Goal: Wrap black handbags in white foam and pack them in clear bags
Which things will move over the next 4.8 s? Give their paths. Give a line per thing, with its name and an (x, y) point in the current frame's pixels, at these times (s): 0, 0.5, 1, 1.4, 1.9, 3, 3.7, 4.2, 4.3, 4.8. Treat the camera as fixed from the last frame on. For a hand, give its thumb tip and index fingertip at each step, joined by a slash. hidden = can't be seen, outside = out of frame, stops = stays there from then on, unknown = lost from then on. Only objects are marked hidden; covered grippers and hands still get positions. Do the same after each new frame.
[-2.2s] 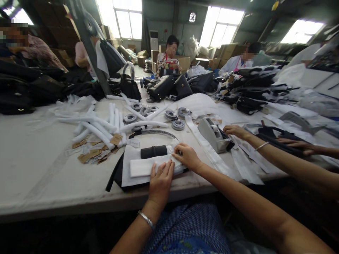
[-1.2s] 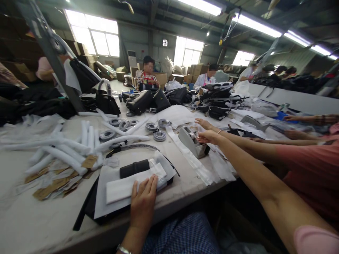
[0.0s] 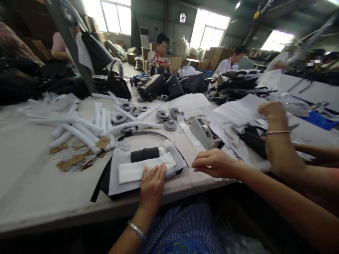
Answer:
black handbag with white foam padding: (143, 169) (143, 169) (143, 169) (143, 169) (143, 169) (142, 167) (143, 168) (141, 164) (142, 163) (144, 162)
coiled strap in clear wrap: hidden hidden hidden hidden hidden hidden (185, 150) (185, 150) (184, 149) (184, 127)
left hand: (162, 177)/(166, 165) (162, 175)/(166, 167) (163, 176)/(167, 169) (163, 176)/(167, 169) (163, 176)/(168, 170) (125, 187)/(138, 173) (135, 191)/(135, 173) (126, 183)/(132, 169) (126, 183)/(132, 168) (125, 184)/(135, 170)
right hand: (196, 168)/(192, 170) (166, 161)/(166, 161) (165, 161)/(162, 159) (161, 158)/(161, 151) (159, 152)/(158, 150) (172, 176)/(164, 163) (164, 182)/(167, 178) (188, 163)/(182, 159) (189, 160)/(183, 151) (185, 136)/(185, 132)

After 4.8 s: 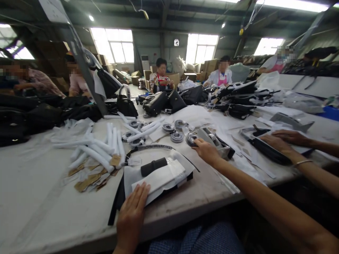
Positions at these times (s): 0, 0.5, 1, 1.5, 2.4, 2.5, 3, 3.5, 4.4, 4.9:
white foam tube: (144, 133) (144, 133) (142, 132) (169, 207) outside outside (148, 251) (122, 237) (129, 231) (125, 232)
coiled strap in clear wrap: (192, 139) (138, 142) stops
left hand: (139, 203)/(149, 187) (137, 203)/(150, 187) (142, 201)/(149, 185) (145, 205)/(152, 185) (164, 229)/(165, 217) (159, 223)/(157, 208) (158, 223)/(161, 215) (144, 219)/(149, 201) (148, 214)/(150, 199) (152, 204)/(157, 192)
right hand: (193, 147)/(193, 144) (156, 135)/(153, 132) (146, 133)/(144, 130) (196, 214)/(188, 201) outside (177, 242)/(173, 231) (179, 210)/(174, 198) (190, 188)/(186, 185) (170, 190)/(170, 172) (177, 188)/(172, 166)

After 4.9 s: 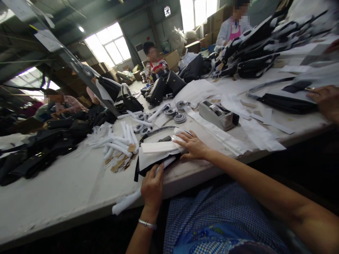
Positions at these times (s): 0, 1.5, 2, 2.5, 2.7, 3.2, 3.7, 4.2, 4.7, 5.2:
white foam tube: (144, 190) (151, 185) (151, 180) (146, 179) (150, 176) (151, 173) (152, 169) (153, 167) (155, 160) (144, 165)
left hand: (161, 172)/(163, 163) (170, 162)/(169, 157) (172, 159)/(172, 156) (169, 165)/(169, 157) (169, 163)/(170, 157) (172, 162)/(174, 154) (166, 164)/(170, 157) (170, 161)/(174, 154) (177, 159)/(180, 151) (177, 149)/(178, 139)
right hand: (181, 158)/(173, 142) (179, 154)/(174, 145) (181, 153)/(174, 145) (181, 154)/(174, 146) (182, 153)/(174, 146) (182, 153)/(174, 146) (182, 153)/(174, 146) (186, 150)/(181, 141) (193, 147)/(191, 146) (188, 146)/(187, 147)

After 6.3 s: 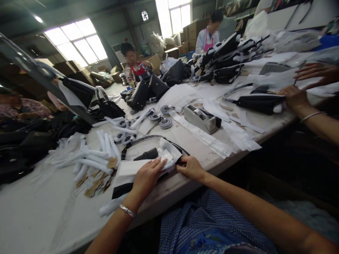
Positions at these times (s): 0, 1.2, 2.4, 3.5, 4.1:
black handbag with white foam padding: (146, 168) (146, 168) (146, 167) (137, 168) (142, 167)
left hand: (161, 170)/(167, 160) (137, 189)/(138, 169) (131, 192)/(138, 178) (137, 192)/(127, 179) (138, 189)/(132, 178)
right hand: (178, 167)/(178, 169) (155, 187)/(141, 165) (149, 179)/(138, 174) unknown

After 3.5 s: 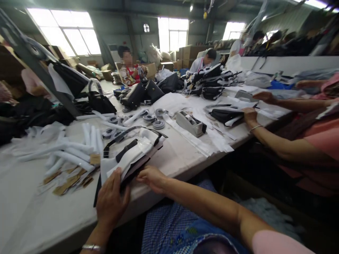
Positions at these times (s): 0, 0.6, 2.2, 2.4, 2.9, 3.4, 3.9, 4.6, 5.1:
black handbag with white foam padding: (130, 159) (135, 159) (137, 146) (144, 155) (148, 160) (147, 161) (153, 156) (153, 156) (150, 158)
left hand: (127, 183)/(120, 168) (128, 180)/(125, 167) (130, 171)/(122, 159) (138, 176)/(136, 164) (146, 180)/(150, 167) (147, 179)/(150, 167) (147, 179)/(148, 170) (145, 182)/(140, 170) (141, 183)/(144, 169)

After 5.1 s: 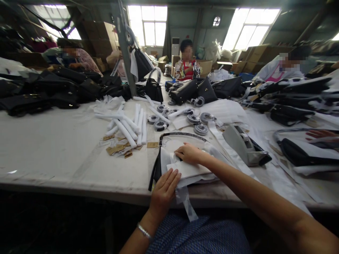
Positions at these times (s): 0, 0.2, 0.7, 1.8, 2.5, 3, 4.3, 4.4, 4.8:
black handbag with white foam padding: (190, 166) (189, 167) (192, 166) (197, 164) (196, 165) (197, 166) (199, 165) (200, 163) (194, 166)
thin white wrapping strip: (185, 199) (186, 200) (186, 198) (181, 185) (187, 197) (188, 202) (184, 197) (183, 198) (182, 212)
left hand: (173, 185)/(181, 175) (174, 186)/(181, 175) (173, 185)/(181, 174) (174, 184)/(182, 171) (175, 184)/(181, 171) (179, 183)/(183, 169) (183, 179)/(184, 162) (182, 181)/(185, 165) (177, 187)/(182, 173)
right hand: (175, 154)/(175, 157) (171, 155)/(175, 160) (199, 193)/(191, 184) (192, 198)/(185, 190) (190, 211)/(185, 202) (186, 208)/(184, 206) (183, 218)/(175, 216) (184, 221)/(175, 216) (194, 231)/(184, 227)

